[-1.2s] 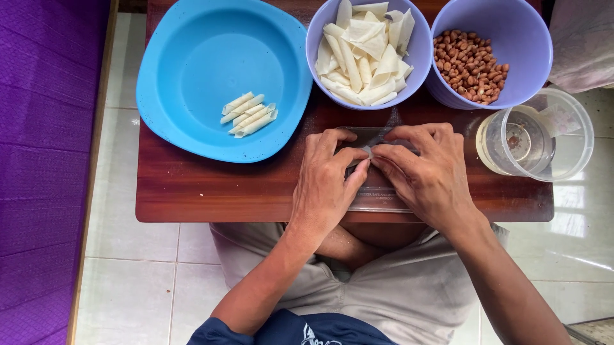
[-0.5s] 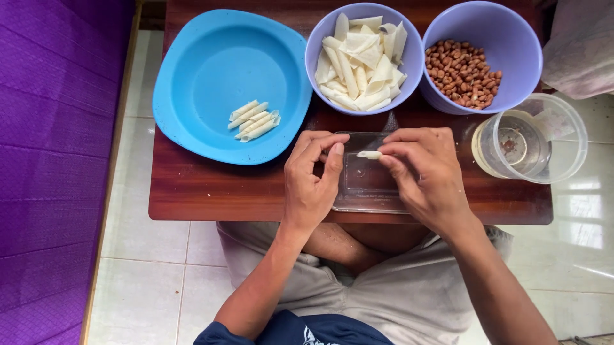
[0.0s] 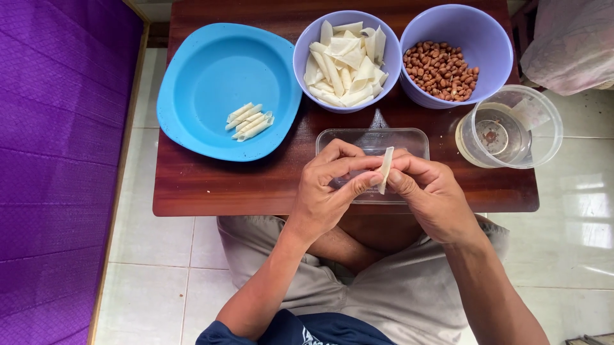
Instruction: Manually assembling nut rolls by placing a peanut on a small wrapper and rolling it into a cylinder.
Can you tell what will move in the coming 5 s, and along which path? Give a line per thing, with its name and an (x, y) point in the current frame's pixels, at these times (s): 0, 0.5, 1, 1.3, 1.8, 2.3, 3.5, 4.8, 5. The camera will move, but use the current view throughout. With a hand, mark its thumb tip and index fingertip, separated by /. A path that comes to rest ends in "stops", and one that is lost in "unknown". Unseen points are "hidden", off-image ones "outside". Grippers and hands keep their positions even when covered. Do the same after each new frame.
small white rolled wrapper: (386, 170) (376, 170) (367, 187) (365, 187) (370, 168) (345, 162) (229, 105) (240, 108) (240, 108)
left hand: (380, 178)/(382, 160) (379, 184)/(378, 164) (375, 197)/(377, 184) (357, 181)/(361, 162) (363, 190)/(366, 186) (338, 188)/(339, 185) (215, 104)/(214, 88) (209, 96)/(205, 80) (274, 156)/(275, 141)
right hand: (385, 170)/(381, 188) (382, 181)/(369, 181) (363, 199)/(361, 204) (365, 200)/(360, 204) (366, 178)/(353, 178) (342, 173)/(330, 173) (244, 97)/(240, 96) (264, 107)/(237, 91) (331, 140)/(317, 117)

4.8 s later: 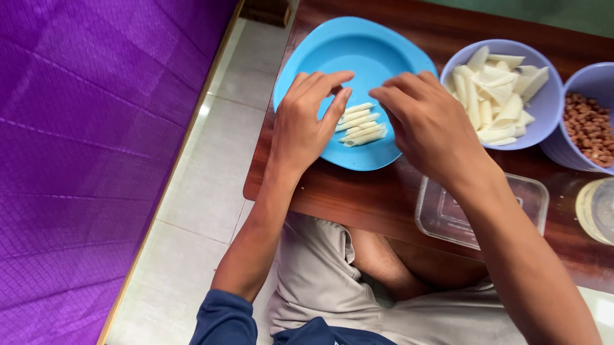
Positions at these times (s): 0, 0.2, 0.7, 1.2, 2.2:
left hand: (348, 94)/(351, 76) (410, 178)/(424, 165) (460, 219)/(467, 181) (464, 207)/(473, 180) (436, 139)/(463, 128)
right hand: (393, 117)/(374, 94) (466, 174)/(462, 146) (466, 221)/(472, 184) (482, 218)/(484, 189) (496, 118)/(486, 116)

